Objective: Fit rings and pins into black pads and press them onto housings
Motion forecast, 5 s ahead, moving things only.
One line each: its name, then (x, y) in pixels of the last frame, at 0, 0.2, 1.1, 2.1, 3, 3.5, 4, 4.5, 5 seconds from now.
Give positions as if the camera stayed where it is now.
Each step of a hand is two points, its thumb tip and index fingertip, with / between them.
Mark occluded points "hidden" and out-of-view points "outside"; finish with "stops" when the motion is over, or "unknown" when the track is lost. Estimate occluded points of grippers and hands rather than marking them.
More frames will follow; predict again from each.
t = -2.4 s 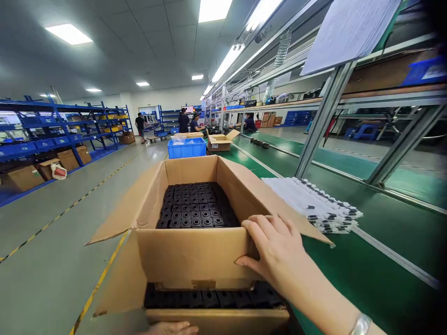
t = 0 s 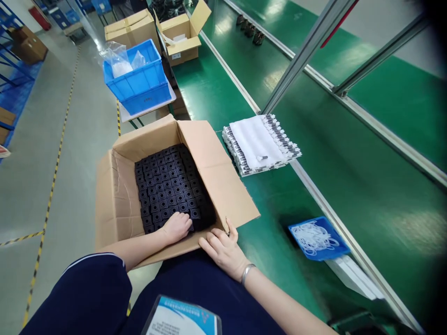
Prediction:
single black plastic housing: (189, 226) (189, 227) (192, 204) hidden hidden hidden hidden hidden hidden
left hand: (189, 230)/(188, 225) (187, 232)/(187, 226) (193, 202)/(195, 199) (190, 191)/(190, 193) (202, 219)/(207, 208) (194, 219)/(205, 212) (193, 221)/(206, 212) (193, 212)/(208, 211) (196, 214)/(208, 211)

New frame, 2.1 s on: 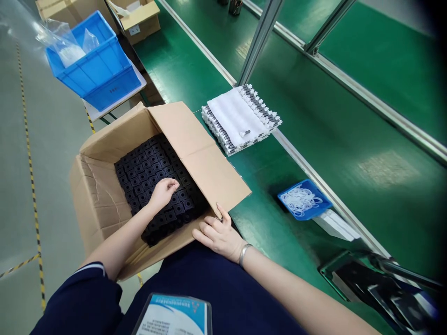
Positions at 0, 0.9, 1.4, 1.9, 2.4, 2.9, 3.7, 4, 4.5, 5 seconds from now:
open cardboard box of black housings: (155, 186) (156, 186) (156, 186) (155, 186) (154, 187) (152, 186) (176, 178) stops
bunch of black plastic housings: hidden hidden hidden hidden hidden (190, 200) (166, 188) (298, 264) (305, 259) (310, 262)
left hand: (176, 184)/(178, 187) (195, 209)/(198, 197) (187, 211)/(197, 201) (187, 213)/(198, 202) (185, 205)/(200, 200) (188, 206)/(199, 200) (158, 194)/(160, 186) (261, 277)/(280, 273) (309, 270)/(318, 269) (302, 250)/(323, 254)
right hand: (202, 229)/(194, 231) (202, 228)/(194, 231) (201, 229)/(193, 232) (201, 229)/(193, 231) (201, 230)/(193, 230) (201, 228)/(192, 230) (257, 274)/(254, 263) (303, 278)/(309, 268) (298, 281)/(336, 281) (292, 266)/(332, 267)

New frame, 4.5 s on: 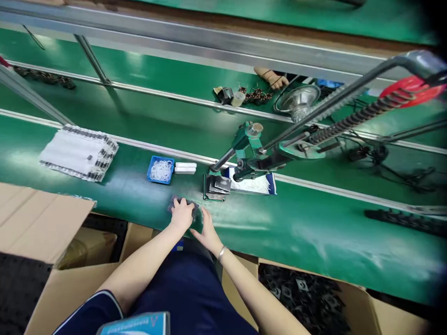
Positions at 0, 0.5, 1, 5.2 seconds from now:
bunch of black plastic housings: (184, 210) (189, 209) (185, 208) (199, 210)
left hand: (189, 215)/(194, 208) (177, 207)/(188, 198) (176, 215)/(180, 191) outside
right hand: (193, 228)/(201, 207) (191, 220)/(200, 200) (187, 220)/(198, 199) (208, 231)/(208, 226)

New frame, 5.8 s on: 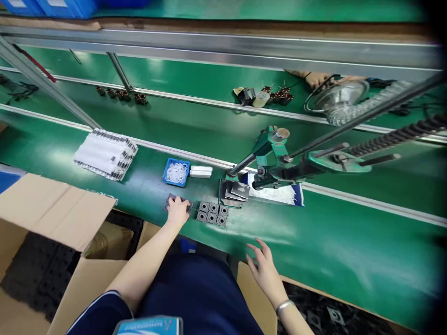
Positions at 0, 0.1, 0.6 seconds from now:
left hand: (186, 211)/(188, 204) (190, 210)/(190, 203) (180, 199)/(179, 194)

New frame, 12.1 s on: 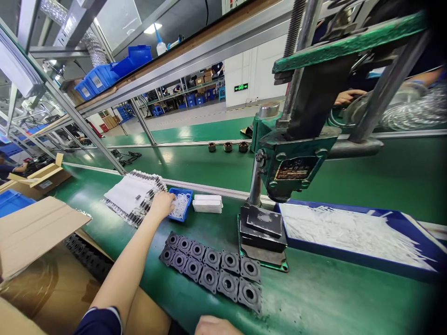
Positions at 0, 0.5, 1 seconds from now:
small bunch of white rings: (173, 201) (168, 197) (165, 212)
left hand: (178, 203)/(176, 199) (170, 193)/(170, 192) (167, 207)/(165, 206)

